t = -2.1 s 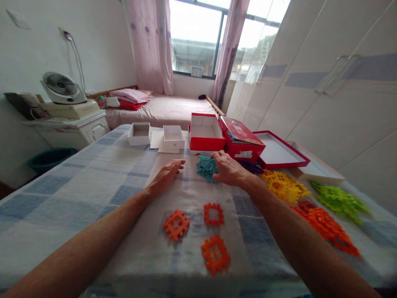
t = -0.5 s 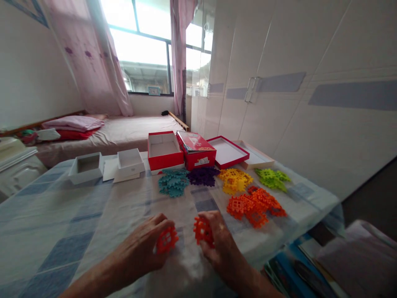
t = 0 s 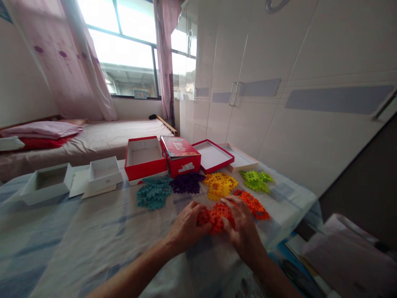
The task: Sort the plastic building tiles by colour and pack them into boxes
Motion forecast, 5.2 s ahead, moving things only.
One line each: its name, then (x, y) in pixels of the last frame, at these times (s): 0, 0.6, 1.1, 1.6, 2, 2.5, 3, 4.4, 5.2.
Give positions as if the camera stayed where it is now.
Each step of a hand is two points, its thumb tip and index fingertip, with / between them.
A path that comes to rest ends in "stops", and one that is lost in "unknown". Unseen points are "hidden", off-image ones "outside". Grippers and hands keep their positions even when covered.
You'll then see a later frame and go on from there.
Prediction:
large bunch of yellow tiles: (220, 184) (220, 184) (220, 184) (218, 180) (221, 175) (241, 161) (235, 153) (235, 157) (235, 157)
left hand: (209, 224)/(210, 213) (204, 197)/(207, 199) (203, 196)/(207, 200) (203, 196)/(209, 201) (203, 195)/(209, 202) (203, 196)/(210, 201) (203, 196)/(210, 202) (203, 196)/(211, 207) (203, 196)/(211, 206)
right hand: (227, 216)/(222, 201) (255, 202)/(253, 195) (215, 185)/(219, 171) (216, 185)/(219, 171) (221, 177)/(222, 166) (238, 155)/(248, 150) (234, 147)/(242, 142) (228, 186)/(226, 179) (222, 185)/(221, 180)

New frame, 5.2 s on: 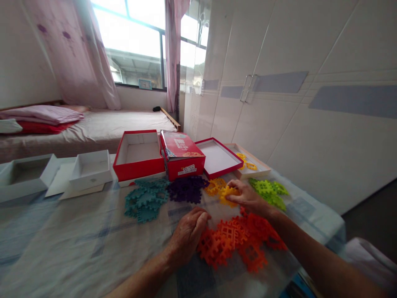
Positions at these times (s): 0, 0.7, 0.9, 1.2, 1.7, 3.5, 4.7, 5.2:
small bunch of yellow tiles: (215, 187) (215, 187) (213, 187) (217, 193) (223, 193) hidden hidden hidden
right hand: (229, 196)/(228, 190) (226, 178)/(227, 175) (209, 194)/(213, 178) (215, 203)/(216, 188) (221, 198)/(221, 187) unknown

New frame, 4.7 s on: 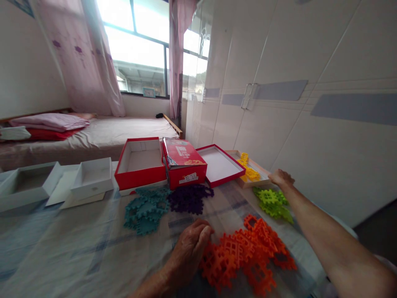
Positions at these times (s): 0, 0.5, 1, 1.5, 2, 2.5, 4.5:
shallow cream box: hidden hidden (252, 171) (247, 181) stops
magenta box lid: (220, 165) (220, 165) (220, 165) (219, 164) (228, 158) (257, 153) (248, 165)

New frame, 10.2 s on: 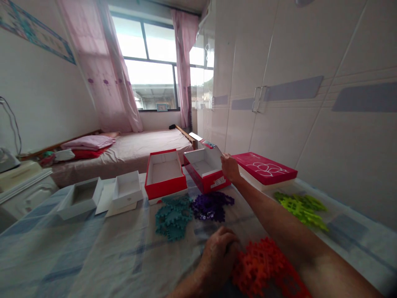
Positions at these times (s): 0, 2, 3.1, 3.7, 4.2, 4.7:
red box with hinged lid: (207, 169) (238, 174) stops
large bunch of lime green tiles: (302, 209) (302, 208) (277, 201) (295, 179) (229, 172) (229, 172)
right hand: (222, 159)/(218, 156) (318, 194)/(308, 192) (276, 205)/(276, 194) (292, 176)/(292, 174) (247, 158)/(249, 151) (263, 212)/(261, 191)

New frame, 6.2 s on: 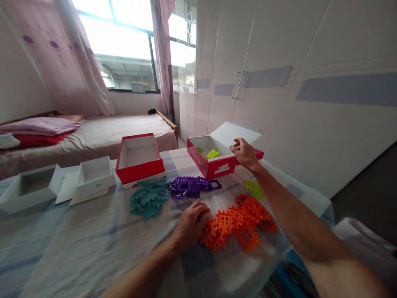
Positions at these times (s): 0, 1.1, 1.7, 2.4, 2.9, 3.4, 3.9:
small bunch of lime green tiles: (254, 190) (247, 167) hidden hidden hidden hidden hidden
right hand: (230, 147)/(232, 142) (243, 166)/(246, 165) unknown

